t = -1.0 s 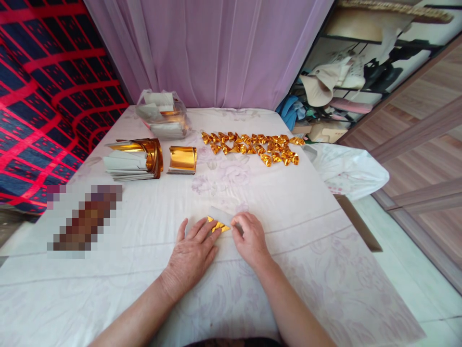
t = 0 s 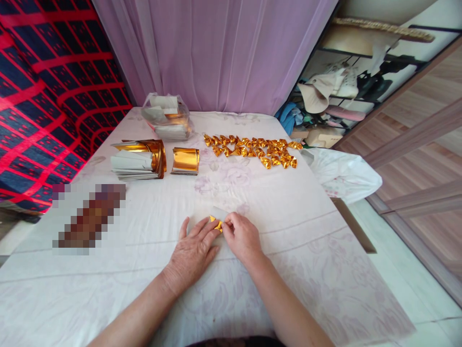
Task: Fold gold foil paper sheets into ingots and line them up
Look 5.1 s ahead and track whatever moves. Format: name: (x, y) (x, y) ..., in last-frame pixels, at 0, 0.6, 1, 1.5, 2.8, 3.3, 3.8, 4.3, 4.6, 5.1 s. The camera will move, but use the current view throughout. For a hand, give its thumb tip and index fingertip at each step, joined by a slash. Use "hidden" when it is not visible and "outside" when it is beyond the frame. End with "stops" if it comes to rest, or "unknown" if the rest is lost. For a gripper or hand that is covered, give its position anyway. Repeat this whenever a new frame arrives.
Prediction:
left hand: (215, 243)/(221, 230) (216, 244)/(221, 233) (216, 243)/(221, 233) (216, 244)/(221, 232) (215, 244)/(221, 233) (214, 243)/(221, 231) (215, 244)/(221, 231) (213, 243)/(219, 232) (208, 231)/(215, 222) (215, 230)/(218, 227)
right hand: (225, 224)/(225, 225) (225, 223)/(225, 225) (224, 223)/(225, 224) (226, 230)/(226, 226) (234, 229)/(228, 226) (232, 231)/(221, 226) (233, 236)/(221, 224) (236, 238)/(227, 226) (235, 236)/(227, 225) (228, 231)/(230, 232)

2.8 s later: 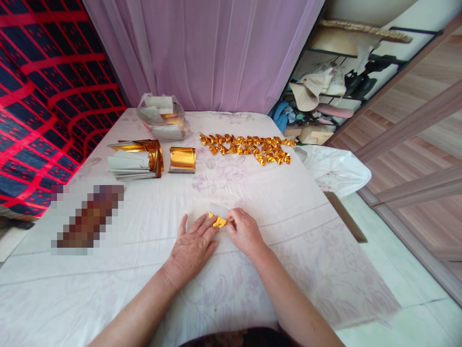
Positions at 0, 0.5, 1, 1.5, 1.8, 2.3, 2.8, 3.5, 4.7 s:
left hand: (214, 239)/(219, 229) (213, 238)/(220, 227) (214, 239)/(219, 227) (212, 239)/(218, 228) (207, 227)/(214, 218) (214, 225)/(216, 223) (213, 228)/(215, 223) (211, 226)/(216, 223) (218, 225)/(218, 222)
right hand: (232, 224)/(226, 222) (231, 226)/(219, 222) (231, 231)/(220, 220) (234, 233)/(225, 221) (233, 231)/(225, 221) (226, 226)/(228, 227) (222, 229)/(229, 226) (233, 228)/(228, 224) (229, 225)/(224, 224)

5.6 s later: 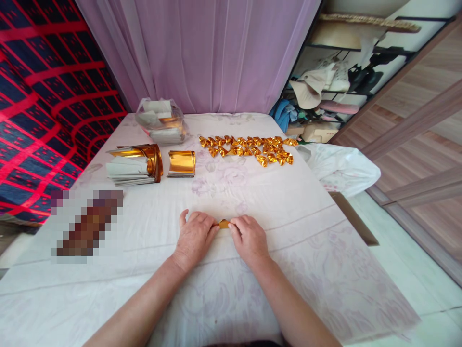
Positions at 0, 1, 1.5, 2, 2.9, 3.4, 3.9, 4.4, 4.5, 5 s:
left hand: (217, 225)/(215, 229) (215, 224)/(209, 225) (214, 223)/(219, 221) (215, 224)/(220, 218) (214, 224)/(220, 218) (215, 224)/(220, 218) (214, 226)/(220, 217) (207, 224)/(220, 217) (208, 224)/(219, 218) (212, 227)/(214, 219)
right hand: (232, 222)/(230, 227) (229, 223)/(231, 228) (234, 222)/(231, 225) (232, 227)/(226, 222) (238, 240)/(233, 227) (226, 224)/(224, 228) (228, 225)/(226, 228) (235, 226)/(232, 227) stops

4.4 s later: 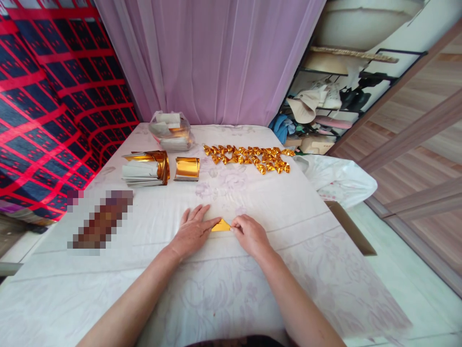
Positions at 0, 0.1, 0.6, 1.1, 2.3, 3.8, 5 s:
left hand: (210, 226)/(221, 220) (210, 225)/(221, 220) (214, 228)/(216, 221) (212, 228)/(217, 225) (222, 233)/(225, 229) (219, 230)/(223, 223) (215, 237)/(220, 231)

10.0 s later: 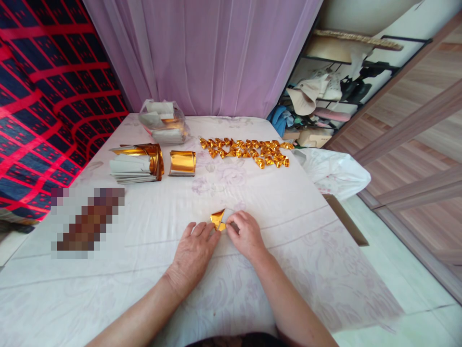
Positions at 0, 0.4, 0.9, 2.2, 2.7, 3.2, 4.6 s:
left hand: (210, 240)/(219, 233) (210, 239)/(218, 234) (208, 233)/(211, 226) (216, 230)/(215, 233) (217, 231)/(217, 230) (215, 228)/(215, 229) (217, 225)/(214, 229)
right hand: (229, 225)/(226, 226) (230, 226)/(226, 225) (246, 227)/(236, 220) (225, 230)/(222, 232) (225, 229)/(223, 231) (230, 228)/(227, 229) (226, 227)/(226, 227)

